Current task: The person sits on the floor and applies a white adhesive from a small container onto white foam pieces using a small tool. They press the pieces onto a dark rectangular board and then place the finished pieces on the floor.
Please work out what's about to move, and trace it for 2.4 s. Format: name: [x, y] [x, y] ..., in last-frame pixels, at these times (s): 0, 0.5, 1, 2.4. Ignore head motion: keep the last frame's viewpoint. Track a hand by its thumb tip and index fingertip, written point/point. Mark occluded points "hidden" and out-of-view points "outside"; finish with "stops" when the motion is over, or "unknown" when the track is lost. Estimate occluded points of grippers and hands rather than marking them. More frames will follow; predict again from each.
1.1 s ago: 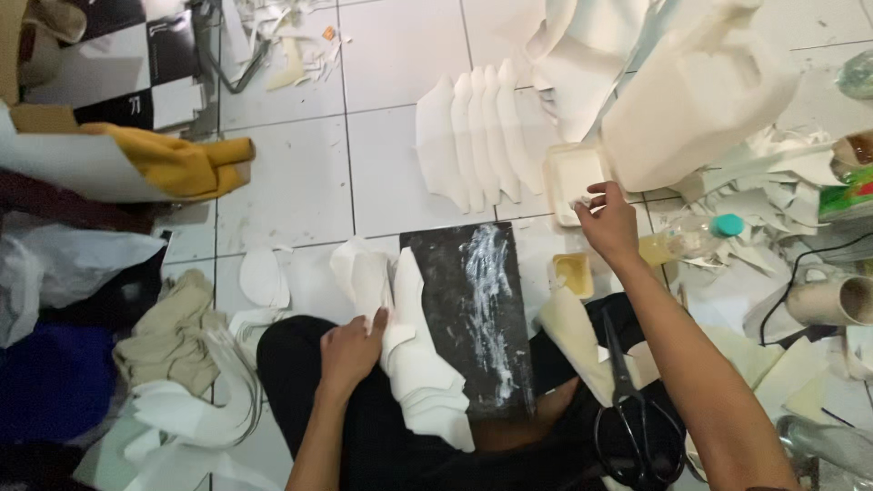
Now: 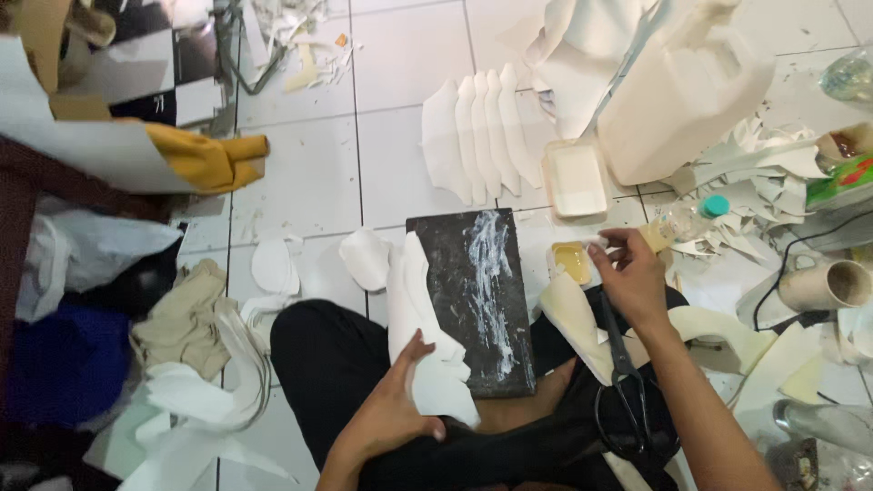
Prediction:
stack of white foam pieces: [421, 334] [423, 335] [421, 332] [393, 291]
small white glue applicator: [596, 245] [588, 259] [597, 271] [610, 283]
left hand: [438, 423]/[419, 332] [397, 308]/[395, 327] [403, 309]/[429, 319] [376, 265]/[385, 243]
right hand: [594, 245]/[603, 236] [587, 267]/[599, 256] [597, 278]/[609, 267] [611, 293]/[620, 283]

